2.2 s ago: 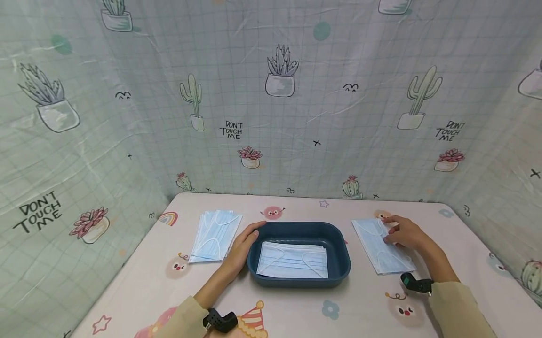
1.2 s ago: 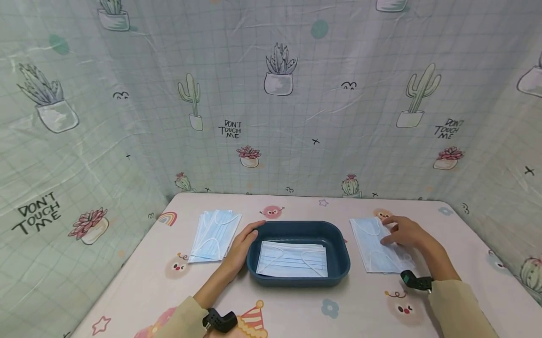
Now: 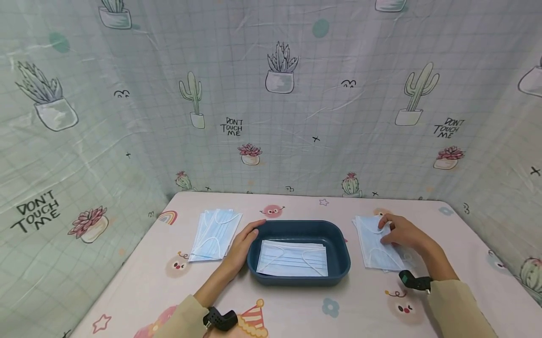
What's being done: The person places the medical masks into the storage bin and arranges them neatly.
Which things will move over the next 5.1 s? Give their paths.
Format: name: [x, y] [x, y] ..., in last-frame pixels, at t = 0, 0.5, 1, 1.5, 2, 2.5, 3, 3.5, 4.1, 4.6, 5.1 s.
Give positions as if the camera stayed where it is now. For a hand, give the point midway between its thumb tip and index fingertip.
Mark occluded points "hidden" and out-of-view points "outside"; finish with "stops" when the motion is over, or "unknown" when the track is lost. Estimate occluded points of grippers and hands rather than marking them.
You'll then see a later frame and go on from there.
light blue medical mask: [376, 242] [372, 238] [372, 234] [374, 231] [374, 229] [373, 223] [374, 215] [373, 208] [371, 205] stops
right hand: [380, 235] [376, 231] [377, 230] [379, 226] [380, 224] [379, 219] [380, 208] [378, 201] [374, 198] stops

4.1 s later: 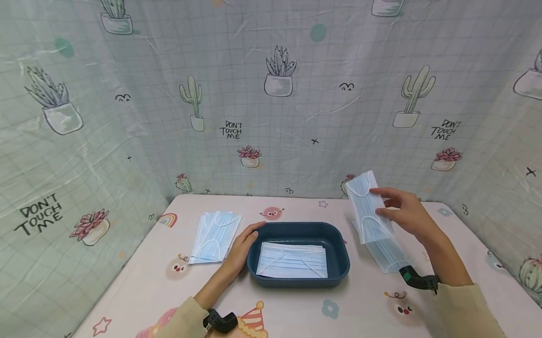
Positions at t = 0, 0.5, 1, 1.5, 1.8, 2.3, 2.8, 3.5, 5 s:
light blue medical mask: [369, 207] [367, 208] [366, 207] [364, 205] [363, 206] [360, 207] [358, 208] [353, 207] [316, 223]
right hand: [372, 200] [371, 201] [370, 201] [369, 200] [367, 199] [365, 201] [362, 201] [355, 201] [312, 215]

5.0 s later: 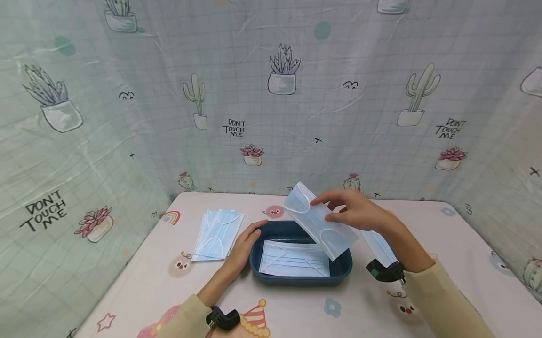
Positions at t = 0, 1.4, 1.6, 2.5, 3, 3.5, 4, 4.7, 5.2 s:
light blue medical mask: [320, 221] [299, 252] [297, 256] [295, 259] [295, 259] [293, 257] [294, 257] [291, 262] [291, 262]
right hand: [316, 213] [291, 245] [287, 249] [286, 252] [288, 249] [288, 246] [287, 246] [283, 252] [283, 252]

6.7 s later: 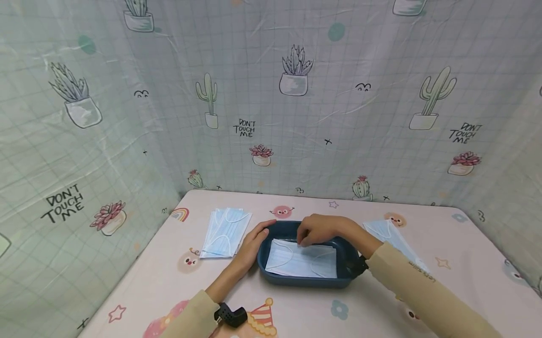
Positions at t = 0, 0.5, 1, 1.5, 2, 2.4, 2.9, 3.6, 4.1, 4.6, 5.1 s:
right hand: [298, 247] [318, 234] [355, 225] [377, 221] [390, 221] [393, 226] [398, 230] [401, 234] [402, 237] stops

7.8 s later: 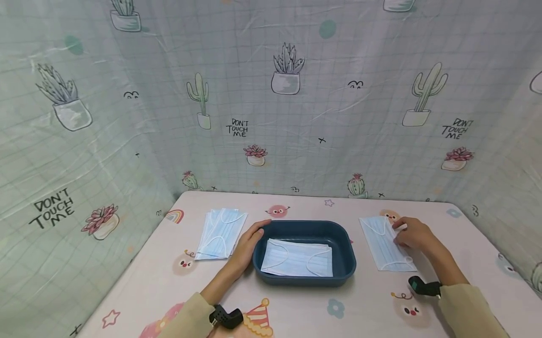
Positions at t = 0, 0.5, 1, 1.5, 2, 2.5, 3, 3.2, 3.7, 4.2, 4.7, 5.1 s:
light blue medical mask: [386, 243] [386, 244] [385, 243] [386, 243] [387, 246] [387, 246] [388, 243] [389, 243] [386, 238] [383, 231] [388, 223] [386, 215]
right hand: [396, 234] [396, 233] [395, 235] [394, 235] [395, 237] [394, 238] [397, 234] [394, 233] [394, 226] [392, 220] [393, 210] [392, 203]

